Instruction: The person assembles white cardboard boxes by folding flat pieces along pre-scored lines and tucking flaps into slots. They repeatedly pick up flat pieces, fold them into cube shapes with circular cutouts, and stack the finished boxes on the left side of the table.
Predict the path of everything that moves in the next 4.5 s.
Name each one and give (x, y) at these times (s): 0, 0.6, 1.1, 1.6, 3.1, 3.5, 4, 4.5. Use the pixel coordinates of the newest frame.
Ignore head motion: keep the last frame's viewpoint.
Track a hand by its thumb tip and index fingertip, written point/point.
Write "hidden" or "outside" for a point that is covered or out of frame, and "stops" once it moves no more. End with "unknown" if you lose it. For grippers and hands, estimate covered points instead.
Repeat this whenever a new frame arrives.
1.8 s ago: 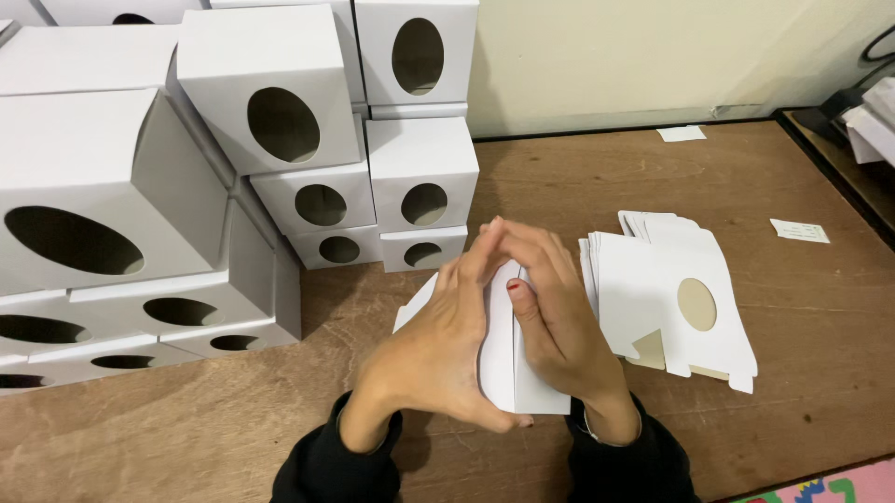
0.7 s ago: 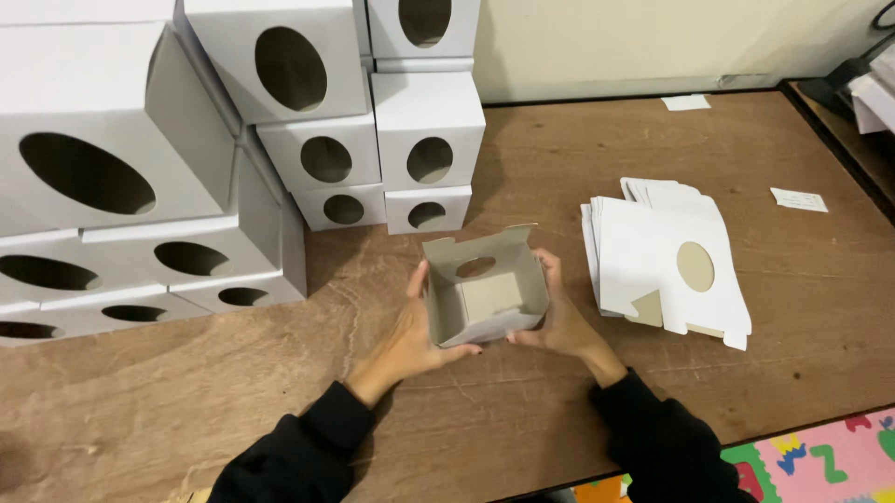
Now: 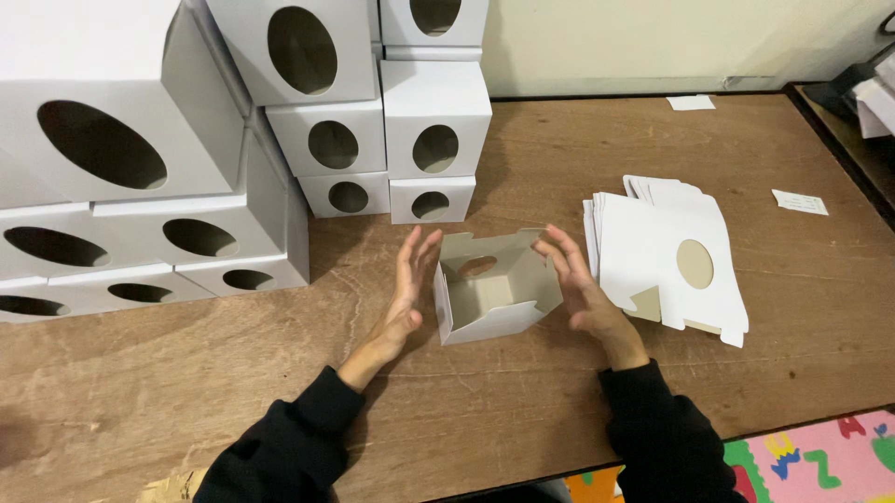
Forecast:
white cardboard box with oval cutout: (494, 288) (488, 285) (490, 284) (485, 291) (484, 298) (483, 305) (480, 304) (482, 313)
left hand: (411, 348)/(413, 237) (447, 308)/(459, 252) (453, 274)/(433, 297) (452, 279)/(426, 318) (403, 270)/(415, 247) (471, 296)/(476, 272) (454, 274)/(447, 269) (463, 288)/(455, 305)
right hand: (577, 354)/(553, 234) (516, 291)/(540, 284) (523, 264)/(528, 284) (525, 293)/(535, 310) (584, 271)/(582, 256) (505, 279)/(487, 264) (496, 275)/(492, 274) (480, 285)/(492, 298)

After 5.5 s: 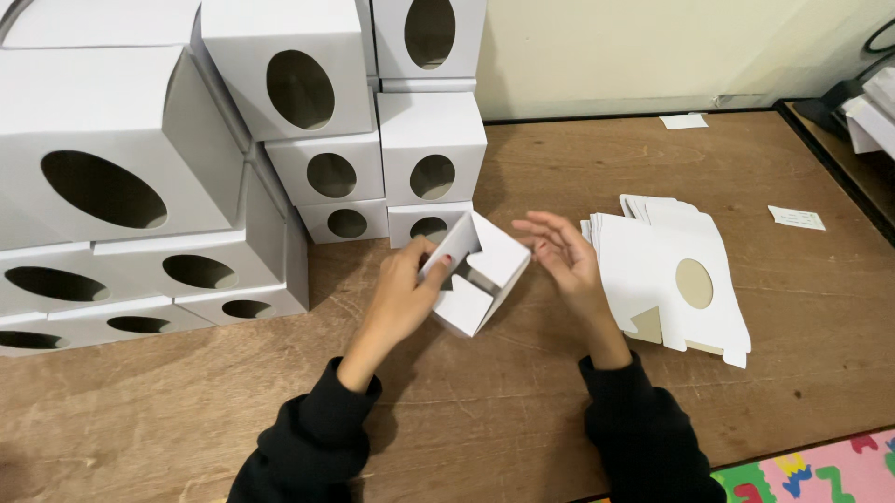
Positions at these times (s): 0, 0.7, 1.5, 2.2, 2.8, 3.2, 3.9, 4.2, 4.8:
white cardboard box with oval cutout: (473, 272) (494, 270) (497, 278) (498, 141) (441, 69) (438, 63) stops
white cardboard box with oval cutout: (671, 279) (671, 279) (671, 279) (671, 279) (671, 279) (671, 279) (663, 272) (677, 282) (700, 263)
left hand: (450, 272)/(451, 274) (468, 276)/(462, 286) (489, 320)/(488, 288) (466, 281)/(469, 270) (447, 247)/(465, 209) (452, 244)/(467, 205) (617, 298)/(598, 262) (612, 302)/(586, 266) (637, 298)/(656, 283)
right hand: (538, 254)/(529, 220) (515, 311)/(533, 217) (535, 312)/(525, 219) (522, 221)/(573, 140) (458, 142)/(496, 78) (454, 133)/(487, 74) (684, 286)/(701, 273) (658, 313)/(684, 304) (678, 292)/(714, 279)

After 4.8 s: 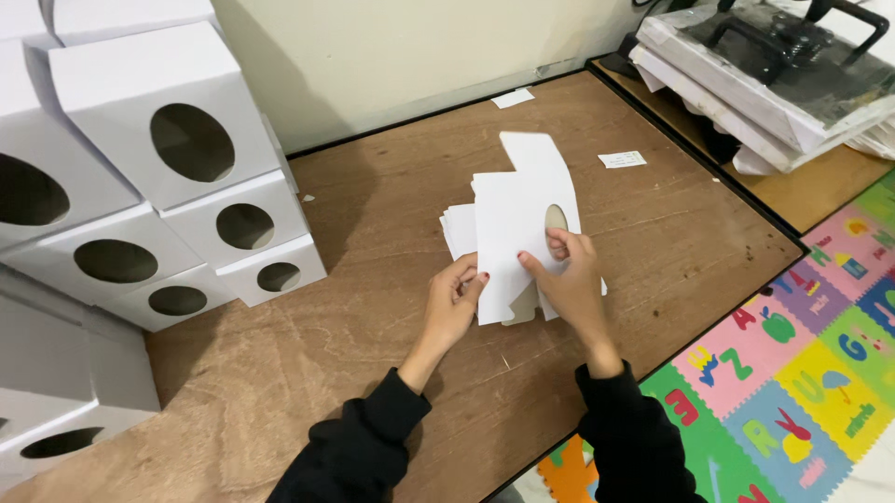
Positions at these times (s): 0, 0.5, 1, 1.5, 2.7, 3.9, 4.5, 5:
white cardboard box with oval cutout: (523, 235) (451, 227) (311, 247) (289, 275) (229, 303) (249, 367) (275, 384) (275, 357)
left hand: (485, 283)/(497, 263) (392, 318)/(376, 320) (268, 452)/(257, 253) (307, 373)/(317, 284) (220, 378)/(183, 260) (131, 393)/(227, 419) (192, 299)/(288, 300) (297, 435)/(277, 362)
right hand: (520, 265)/(549, 242) (408, 303)/(444, 264) (329, 370)/(321, 252) (393, 370)/(296, 290) (364, 289)/(343, 204) (400, 301)/(398, 339) (401, 427)/(410, 407) (466, 309)/(435, 256)

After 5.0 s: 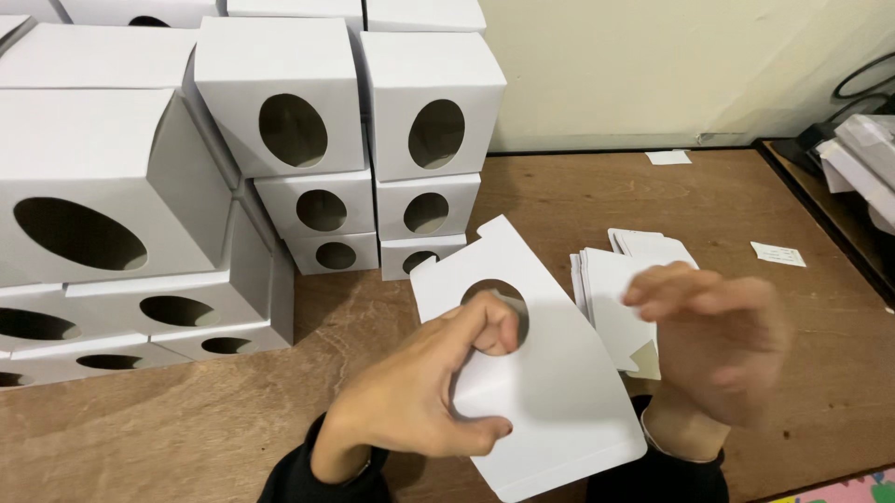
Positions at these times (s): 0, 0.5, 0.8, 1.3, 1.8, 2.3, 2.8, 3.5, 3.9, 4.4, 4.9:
white cardboard box with oval cutout: (531, 363) (531, 363) (526, 411) (524, 359) (544, 400) (542, 409) (571, 300) (506, 306) (538, 348) (554, 359) (530, 347)
left hand: (500, 435)/(506, 362) (521, 398)/(541, 355) (510, 371)/(541, 340) (470, 289)/(494, 298) (496, 336)/(532, 297) (520, 337)/(534, 333) (565, 480)/(489, 270) (543, 398)/(495, 250) (549, 459)/(530, 253) (544, 473)/(542, 263) (521, 462)/(615, 346)
right hand: (717, 381)/(702, 319) (548, 390)/(537, 360) (564, 367)/(535, 347) (667, 416)/(582, 297) (578, 305)/(568, 287) (552, 337)/(542, 306) (734, 249)/(719, 246) (572, 413)/(561, 350) (591, 465)/(564, 370) (563, 454)/(559, 426) (602, 395)/(567, 272)

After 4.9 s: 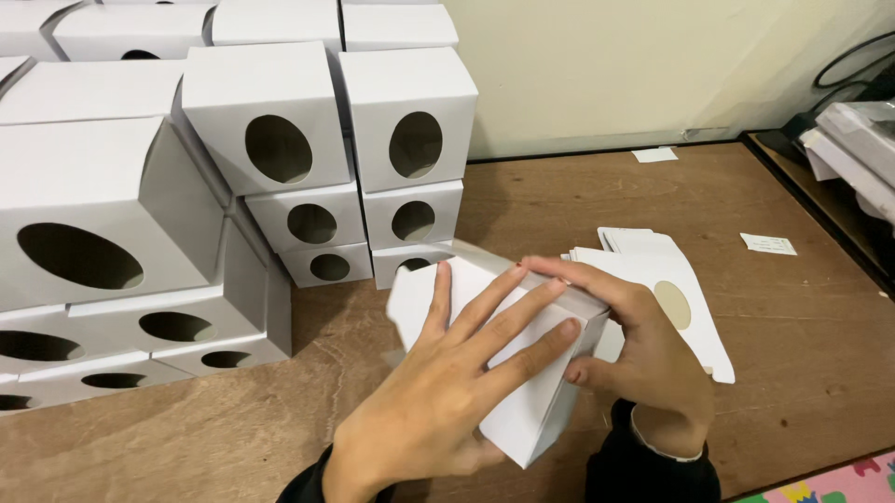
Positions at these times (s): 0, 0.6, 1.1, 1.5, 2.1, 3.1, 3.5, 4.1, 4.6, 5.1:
white cardboard box with oval cutout: (503, 342) (577, 263) (483, 324) (449, 351) (445, 354) (446, 352) (448, 353) (443, 350) (445, 350) (445, 341)
left hand: (506, 457)/(579, 336) (447, 369)/(330, 232) (463, 397)/(447, 295) (425, 371)/(387, 309) (419, 369)/(411, 317) (395, 341)/(397, 370) (403, 343)/(399, 369) (401, 365)/(392, 391) (409, 403)/(393, 428) (425, 384)/(418, 368)
right hand: (566, 382)/(535, 269) (697, 398)/(705, 281) (519, 387)/(507, 306) (494, 367)/(498, 311) (484, 352)/(481, 345) (481, 327)/(500, 353) (483, 333)/(499, 355) (483, 355)/(504, 373) (494, 381)/(516, 392) (489, 359)/(494, 350)

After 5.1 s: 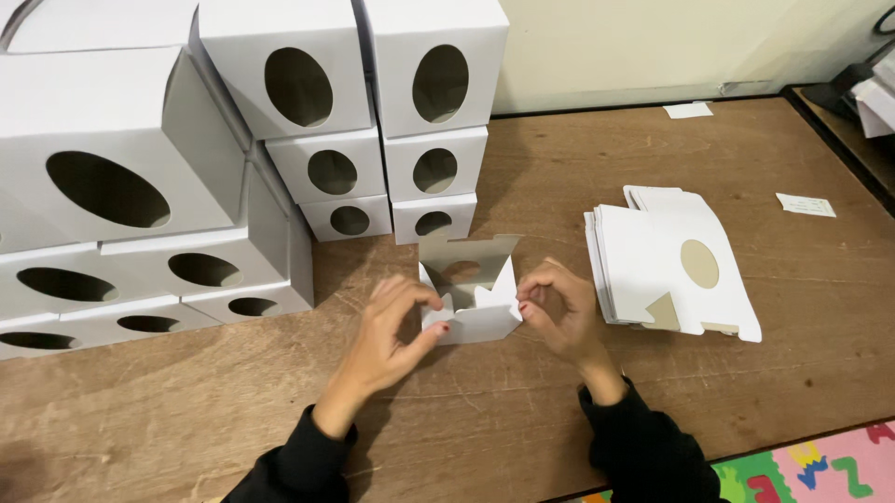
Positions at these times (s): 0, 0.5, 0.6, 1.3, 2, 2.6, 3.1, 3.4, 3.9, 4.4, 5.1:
white cardboard box with oval cutout: (470, 292) (465, 293) (465, 293) (464, 299) (475, 372) (475, 368) (448, 240) (511, 223) (520, 218) (459, 233) (343, 265)
left hand: (449, 334)/(442, 319) (465, 348)/(448, 321) (459, 339)/(445, 338) (409, 297)/(412, 256) (464, 366)/(474, 349) (437, 349)/(465, 350) (430, 279)/(422, 294) (481, 279)/(468, 293) (489, 303)/(478, 260) (448, 308)/(474, 296) (333, 270)/(320, 247)
right hand: (514, 311)/(518, 303) (480, 340)/(489, 315) (482, 335)/(494, 330) (516, 290)/(525, 239) (491, 342)/(476, 328) (493, 318)/(488, 329) (509, 274)/(576, 144) (518, 262)/(557, 151) (558, 308)/(565, 155) (505, 298)/(529, 178) (381, 317)/(405, 240)

